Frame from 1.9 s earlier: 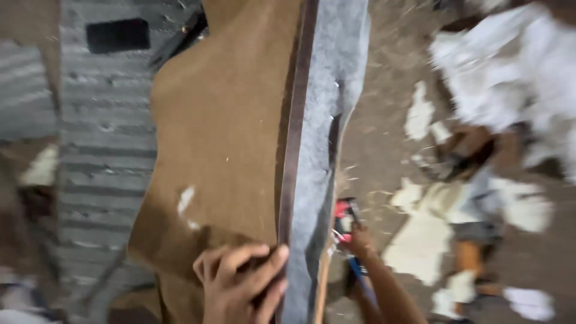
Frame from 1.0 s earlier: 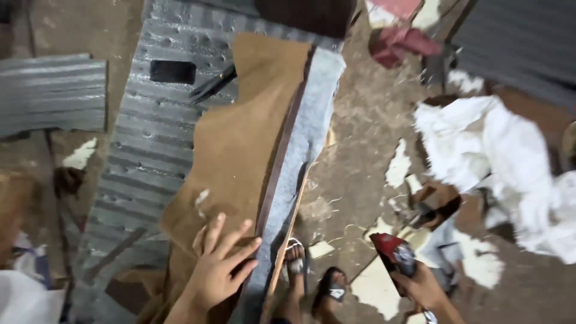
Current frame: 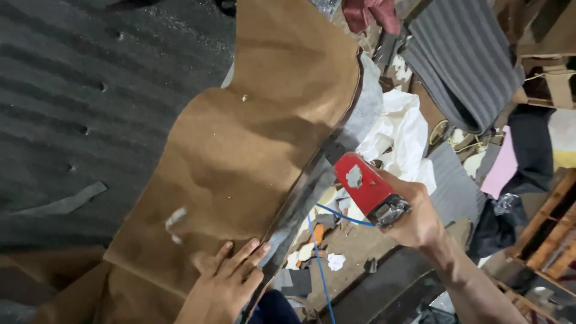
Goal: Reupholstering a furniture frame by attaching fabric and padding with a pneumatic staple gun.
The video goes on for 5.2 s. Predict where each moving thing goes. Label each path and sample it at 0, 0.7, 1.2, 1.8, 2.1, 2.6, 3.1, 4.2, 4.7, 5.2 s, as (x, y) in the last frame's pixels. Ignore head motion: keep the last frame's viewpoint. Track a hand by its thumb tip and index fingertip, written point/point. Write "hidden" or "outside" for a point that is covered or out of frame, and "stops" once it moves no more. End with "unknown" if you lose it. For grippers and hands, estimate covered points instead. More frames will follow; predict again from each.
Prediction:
red pneumatic staple gun: (365, 187) (363, 204) (353, 204) (355, 214) (342, 224) (328, 217) (325, 252) (298, 290) (328, 306) (294, 301)
long brown upholstery fabric: (232, 171) (233, 180) (230, 174) (226, 183) (223, 186) (216, 193) (202, 211) (186, 243) (175, 272) (156, 302)
left hand: (254, 293)/(254, 277) (252, 288)/(254, 276) (255, 290)/(255, 277) (252, 292)/(257, 278) (252, 290)/(255, 279) (250, 295)/(257, 276) (245, 293)/(249, 282) (237, 322)/(242, 289) outside outside
right hand: (374, 213)/(365, 177) (371, 228)/(367, 201) (362, 231)/(351, 204) (353, 244)/(352, 228) (348, 247)/(345, 226) (341, 245)/(335, 216) (331, 277)/(322, 249) (304, 312)/(296, 287) outside/(322, 314) outside/(296, 317)

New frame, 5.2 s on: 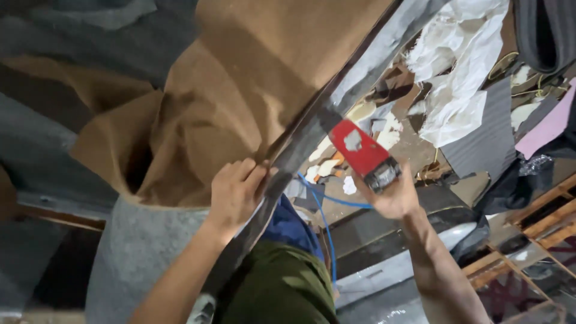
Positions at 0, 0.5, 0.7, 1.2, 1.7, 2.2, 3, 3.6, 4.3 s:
red pneumatic staple gun: (360, 151) (354, 154) (356, 153) (359, 188) (353, 219) (322, 217) (360, 133) (356, 125) (417, 66)
long brown upholstery fabric: (234, 103) (238, 103) (231, 109) (225, 109) (214, 104) (207, 140) (219, 123) (233, 109) (254, 79)
left hand: (276, 176)/(270, 170) (273, 164)/(262, 172) (274, 166)/(263, 175) (200, 207)/(206, 188) (131, 186)/(130, 180) (220, 268)/(197, 262) (254, 181)/(243, 188) (260, 176)/(247, 187) (262, 176)/(250, 191)
right hand: (358, 184)/(359, 167) (354, 178)/(356, 164) (351, 178)/(350, 159) (349, 209)/(351, 196) (339, 243)/(344, 231) (315, 245)/(321, 241) (354, 163)/(358, 149) (366, 147)/(365, 131) (411, 97)/(426, 60)

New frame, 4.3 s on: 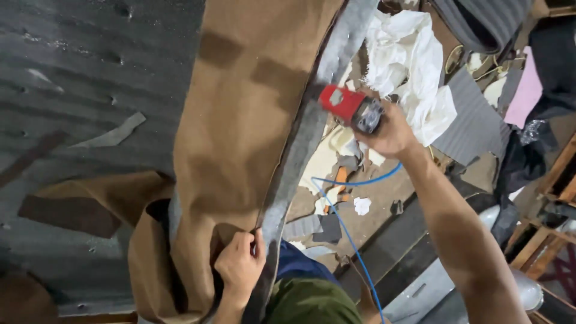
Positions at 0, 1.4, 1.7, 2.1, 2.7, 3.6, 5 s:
red pneumatic staple gun: (349, 106) (308, 205) (301, 206) (299, 236) (292, 238) (284, 262) (270, 284)
long brown upholstery fabric: (229, 153) (214, 189) (211, 191) (210, 199) (205, 211) (204, 223) (197, 233)
left hand: (259, 228)/(252, 245) (255, 236)/(257, 215) (254, 240)/(254, 220) (250, 256)/(244, 256) (240, 270)/(233, 262) (239, 294)/(235, 290) (238, 295)/(236, 278)
right hand: (354, 129)/(355, 100) (318, 222)/(308, 204) (312, 225)/(301, 202) (305, 252)/(296, 231) (301, 254)/(289, 232) (294, 278)/(286, 262) (278, 304)/(268, 271)

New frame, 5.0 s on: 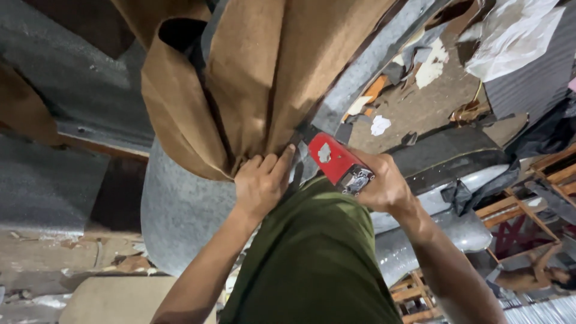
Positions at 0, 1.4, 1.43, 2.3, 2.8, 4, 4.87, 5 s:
red pneumatic staple gun: (336, 162) (360, 222) (358, 225) (330, 213) (329, 207) (360, 181) (327, 149) (333, 155)
long brown upholstery fabric: (256, 76) (280, 91) (279, 119) (209, 250) (223, 189) (229, 198) (218, 198) (220, 196)
left hand: (288, 164)/(293, 145) (186, 191)/(175, 174) (194, 211)/(179, 193) outside (197, 301)/(186, 293) (263, 217)/(274, 205) (261, 218)/(265, 198) (260, 222)/(266, 202)
right hand: (339, 184)/(337, 147) (357, 223)/(355, 224) (354, 225)/(352, 226) (328, 211)/(328, 213) (326, 206)/(327, 206) (351, 202)/(356, 197) (339, 175)/(343, 163) (338, 185)/(341, 173)

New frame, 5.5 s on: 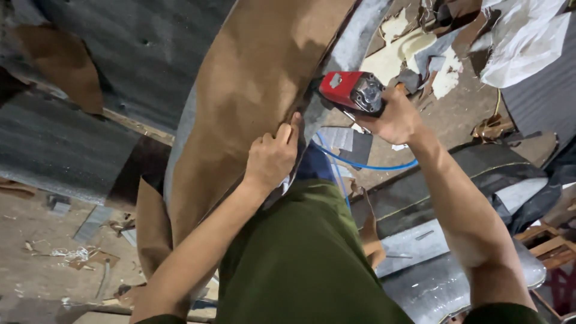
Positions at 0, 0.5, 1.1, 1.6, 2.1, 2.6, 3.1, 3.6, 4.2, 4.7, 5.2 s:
red pneumatic staple gun: (351, 94) (348, 106) (336, 116) (327, 144) (320, 170) (316, 174) (301, 193) (292, 198) (377, 231) (369, 261) (303, 285)
long brown upholstery fabric: (243, 112) (235, 122) (234, 133) (230, 132) (224, 141) (222, 141) (219, 151) (216, 157) (210, 270) (191, 273) (190, 243)
left hand: (286, 141)/(294, 113) (276, 160)/(286, 135) (276, 168)/(281, 144) (271, 174)/(278, 147) (264, 183)/(253, 194) (260, 182)/(248, 192) (251, 186)/(242, 199) (251, 192)/(240, 200) (132, 301)/(124, 297) (117, 316)/(107, 315) (146, 305)/(149, 298)
right hand: (359, 121)/(357, 109) (354, 134)/(350, 117) (350, 143)/(350, 129) (339, 168)/(337, 151) (329, 191)/(324, 173) (323, 195)/(323, 180) (304, 216)/(302, 198) (297, 221)/(292, 203) (369, 241)/(370, 244) (362, 267)/(362, 267) (299, 287)/(300, 289)

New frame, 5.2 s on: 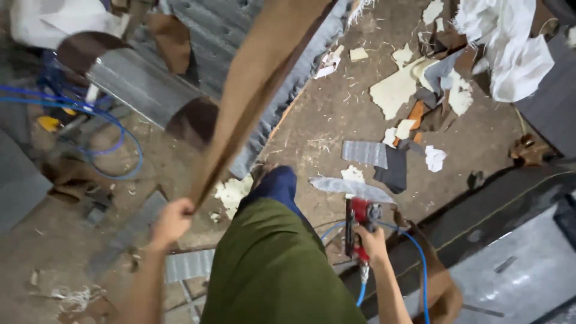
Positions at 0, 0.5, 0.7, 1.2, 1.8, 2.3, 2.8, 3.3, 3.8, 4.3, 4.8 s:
red pneumatic staple gun: (361, 223) (348, 238) (339, 210) (351, 98) (344, 50) (338, 49) (329, 58) (329, 68) (318, 84) (329, 50) (310, 109)
long brown upholstery fabric: (252, 81) (268, 69) (273, 56) (269, 25) (270, 30) (268, 36) (266, 41) (266, 42) (269, 51) (265, 55) (251, 93)
left hand: (184, 215)/(188, 207) (206, 174)/(204, 168) (213, 87)/(212, 95) (242, 42)/(232, 37) (286, 65)/(288, 43) (281, 64)/(287, 44) (279, 76)/(287, 53) (275, 84)/(283, 62) (269, 101)/(278, 79) (262, 123)/(268, 100) (228, 153)/(230, 145)
right hand: (356, 226)/(358, 231) (341, 240)/(342, 246) (335, 219)/(336, 225) (355, 117)/(356, 113) (347, 64)/(345, 51) (342, 63)/(338, 55) (333, 70)/(328, 62) (329, 85)/(327, 77) (322, 97)/(322, 92) (326, 65)/(328, 54) (301, 127)/(304, 124)

